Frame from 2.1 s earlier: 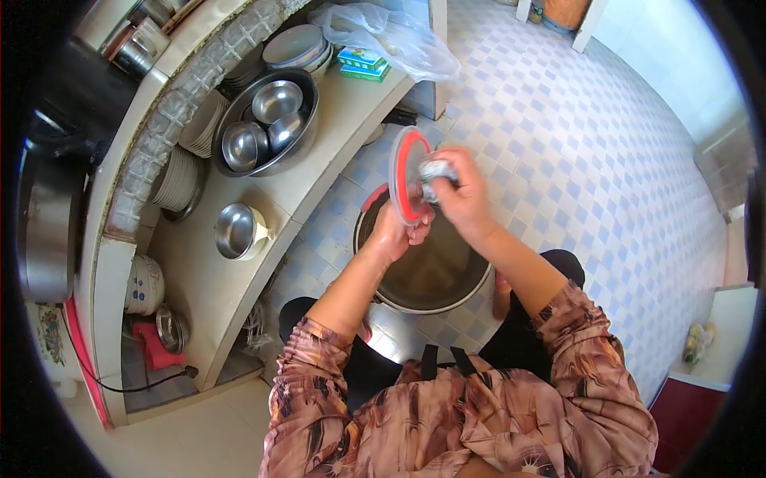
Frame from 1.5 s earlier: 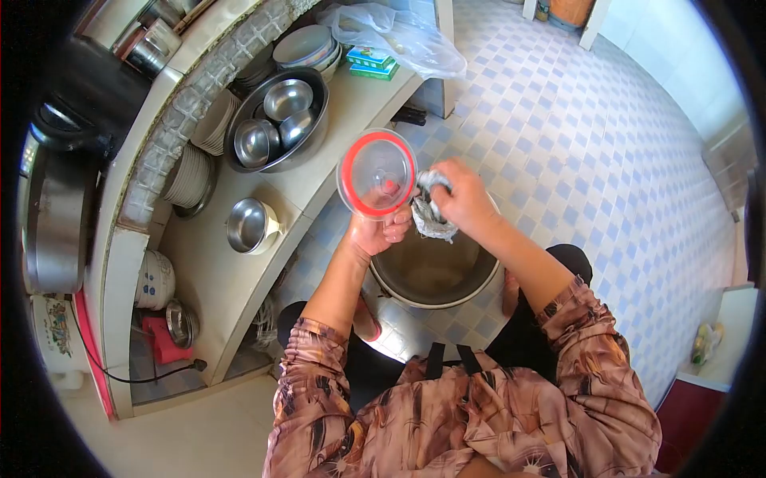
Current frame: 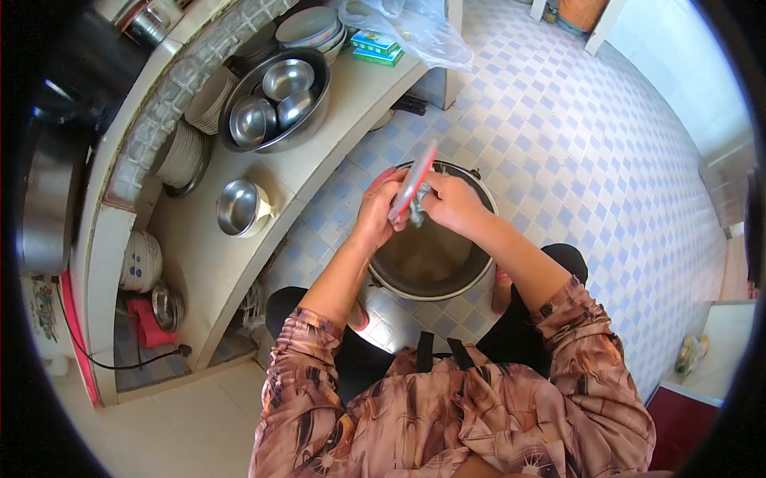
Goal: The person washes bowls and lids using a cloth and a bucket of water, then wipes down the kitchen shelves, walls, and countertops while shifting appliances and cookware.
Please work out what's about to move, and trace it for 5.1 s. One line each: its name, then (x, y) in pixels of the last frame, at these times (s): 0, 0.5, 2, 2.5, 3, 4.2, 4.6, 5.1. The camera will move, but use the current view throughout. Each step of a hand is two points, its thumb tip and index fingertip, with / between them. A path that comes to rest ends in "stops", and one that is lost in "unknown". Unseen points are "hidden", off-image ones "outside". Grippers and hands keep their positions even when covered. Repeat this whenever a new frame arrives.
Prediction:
clear round lid with red seal: (413, 180) (425, 162) (399, 164) (406, 164) (404, 157) (408, 164) (411, 154) (384, 155)
white-grey dishcloth: (419, 203) (451, 171) (420, 196) (405, 206) (452, 154) (426, 187) (411, 194) (427, 173)
left hand: (401, 186)/(413, 179) (411, 163)/(419, 138) (399, 172)/(408, 186) (411, 176)/(425, 193) (391, 156)/(386, 158) (406, 172)/(405, 152) (377, 153)/(405, 144) (346, 148)/(375, 132)
right hand: (430, 192)/(418, 175) (469, 169)/(437, 133) (421, 206)/(414, 210) (424, 199)/(400, 198) (480, 141)/(469, 134) (407, 212)/(399, 184) (440, 188)/(417, 160) (447, 185)/(425, 158)

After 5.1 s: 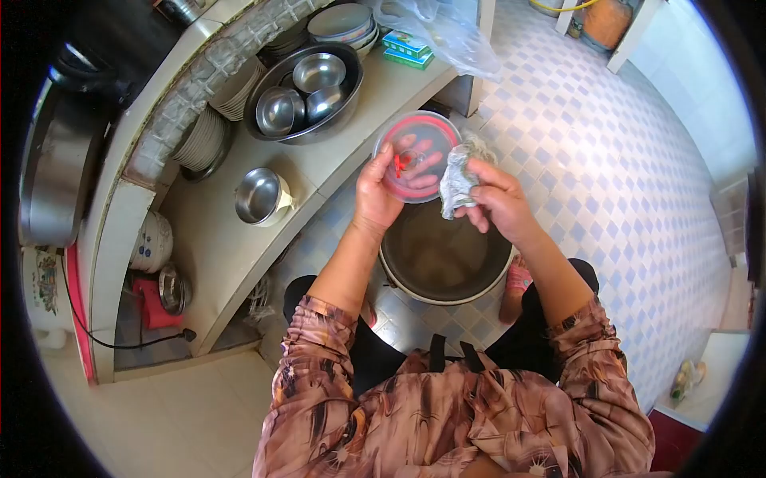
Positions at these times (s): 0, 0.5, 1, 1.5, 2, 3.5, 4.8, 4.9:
clear round lid with red seal: (418, 157) (431, 158) (439, 150) (432, 154) (440, 162) (399, 160) (420, 180) (417, 179)
white-grey dishcloth: (458, 178) (459, 177) (469, 182) (458, 168) (442, 203) (430, 196) (526, 139) (516, 126)
left hand: (381, 146)/(410, 133) (420, 165)/(430, 162) (407, 154)/(433, 152) (418, 165)/(431, 161) (417, 162)/(435, 160) (369, 151)/(392, 146) (376, 148)/(403, 154) (376, 146)/(401, 154)
right hand: (477, 192)/(457, 163) (434, 218)/(436, 179) (433, 208)/(425, 173) (440, 216)/(435, 178) (450, 200)/(425, 184) (436, 213)/(422, 196) (540, 130)/(521, 129) (531, 128)/(515, 124)

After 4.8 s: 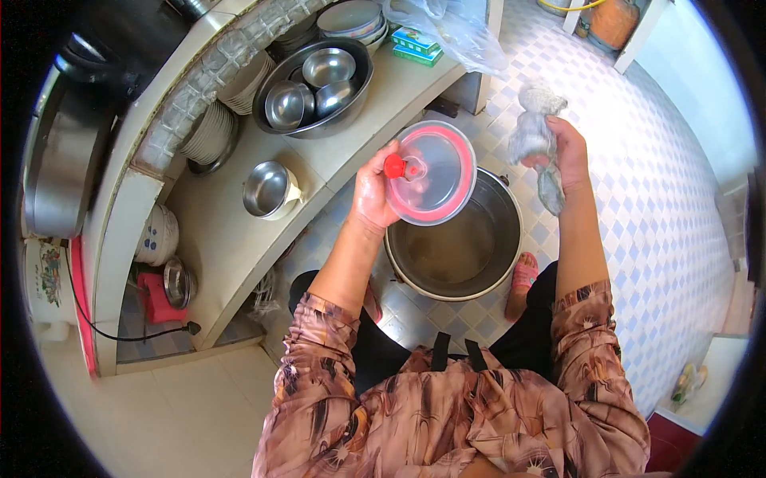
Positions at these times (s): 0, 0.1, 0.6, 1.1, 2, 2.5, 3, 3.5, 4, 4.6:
clear round lid with red seal: (430, 173) (428, 172) (432, 170) (412, 135) (416, 163) hidden hidden hidden (425, 165) (413, 161)
white-grey dishcloth: (535, 135) (526, 122) (516, 151) (434, 167) (450, 171) (447, 175) (442, 177) (454, 174) (497, 154) (462, 172)
left hand: (387, 141)/(413, 148) (387, 139)/(411, 148) (395, 139)/(414, 148) (388, 146)/(402, 152) (392, 135)/(417, 153) (411, 149)/(427, 165) (407, 149)/(421, 169) (421, 162)/(429, 169) (366, 136)/(399, 143) (367, 142)/(395, 151)
right hand: (549, 126)/(530, 125) (540, 123)/(524, 120) (548, 136)/(523, 120) (420, 205)/(420, 207) (455, 173)/(441, 168) (446, 178)/(434, 174) (437, 191)/(428, 180) (449, 180)/(438, 172) (506, 138)/(490, 123) (453, 188)/(441, 166)

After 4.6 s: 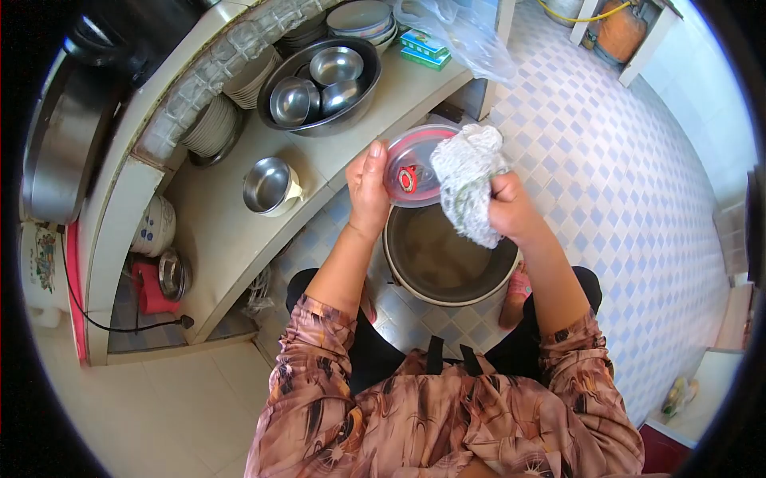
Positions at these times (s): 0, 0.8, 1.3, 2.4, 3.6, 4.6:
clear round lid with red seal: (419, 165) (413, 148) (428, 156) (406, 155) (419, 151) (433, 163)
white-grey dishcloth: (468, 178) (437, 199) (440, 191) (446, 190) (448, 190) (442, 192)
left hand: (374, 143)/(401, 154) (361, 130)/(392, 133) (399, 137)/(418, 157) (357, 134)/(383, 139) (370, 138)/(389, 144) (407, 157)/(414, 166)
right hand: (459, 193)/(447, 171) (430, 220)/(419, 201) (442, 214)/(442, 214) (457, 202)/(442, 200) (481, 201)/(448, 192) (429, 214)/(431, 216)

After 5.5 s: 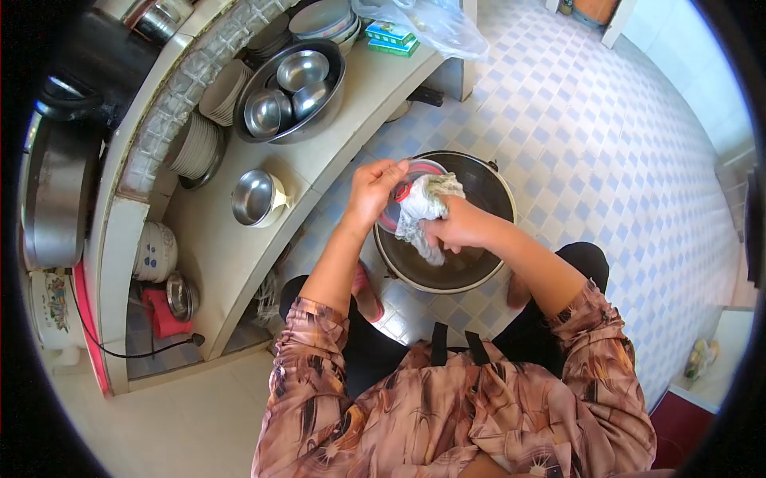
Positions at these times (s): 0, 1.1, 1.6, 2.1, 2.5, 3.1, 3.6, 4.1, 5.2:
clear round lid with red seal: (406, 188) (397, 165) (402, 163) (405, 163) (417, 152) (323, 137) (246, 192) (255, 197) (226, 220)
white-grey dishcloth: (425, 208) (454, 152) (464, 145) (467, 141) (480, 133) (464, 145) (462, 141) (462, 135) (457, 144)
left hand: (403, 166)/(403, 180) (343, 140)/(373, 136) (348, 148)/(366, 141) (393, 171)/(390, 145) (376, 145)/(389, 134) (294, 151)/(284, 140) (218, 193)/(220, 190) (232, 197)/(216, 197) (226, 238)/(204, 241)
right hand: (428, 225)/(426, 228) (448, 166)/(430, 178) (447, 163)/(437, 164) (451, 155)/(439, 160) (464, 143)/(447, 151) (476, 130)/(461, 140) (458, 147)/(448, 152) (457, 142)/(448, 149) (454, 149)/(447, 152)

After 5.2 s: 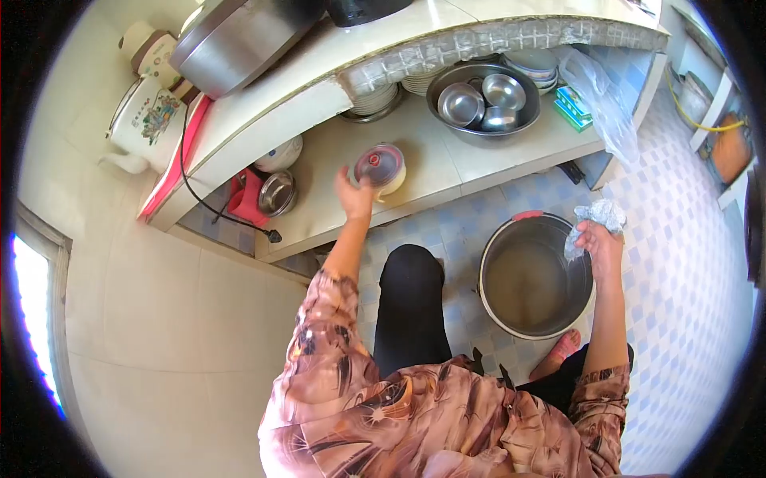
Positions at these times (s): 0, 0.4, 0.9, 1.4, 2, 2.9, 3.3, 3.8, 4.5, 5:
clear round lid with red seal: (378, 164) (377, 162) (278, 167) (268, 188) stops
white-grey dishcloth: (596, 221) (593, 223) (588, 230) (562, 250) (471, 237) (262, 262) (242, 246) (245, 239) (247, 238) (315, 231)
cream handled bowl with steel lining: (383, 172) (381, 172) (283, 174) (273, 195) stops
left hand: (369, 177)/(346, 167) (381, 197)/(378, 195) (279, 189)/(277, 186) (268, 203)/(266, 206) (384, 225)/(402, 223) (264, 256)/(267, 257) (252, 254)/(241, 251) (259, 240)/(253, 232) (263, 243)/(254, 229) (335, 245)/(330, 222)
right hand: (593, 224)/(586, 223) (589, 226)/(581, 228) (581, 236)/(576, 238) (556, 264)/(556, 264) (470, 252)/(472, 248) (379, 90)/(360, 73) (392, 184)/(372, 176) (382, 268)/(370, 268) (416, 274)/(406, 276) (406, 277)/(397, 279)

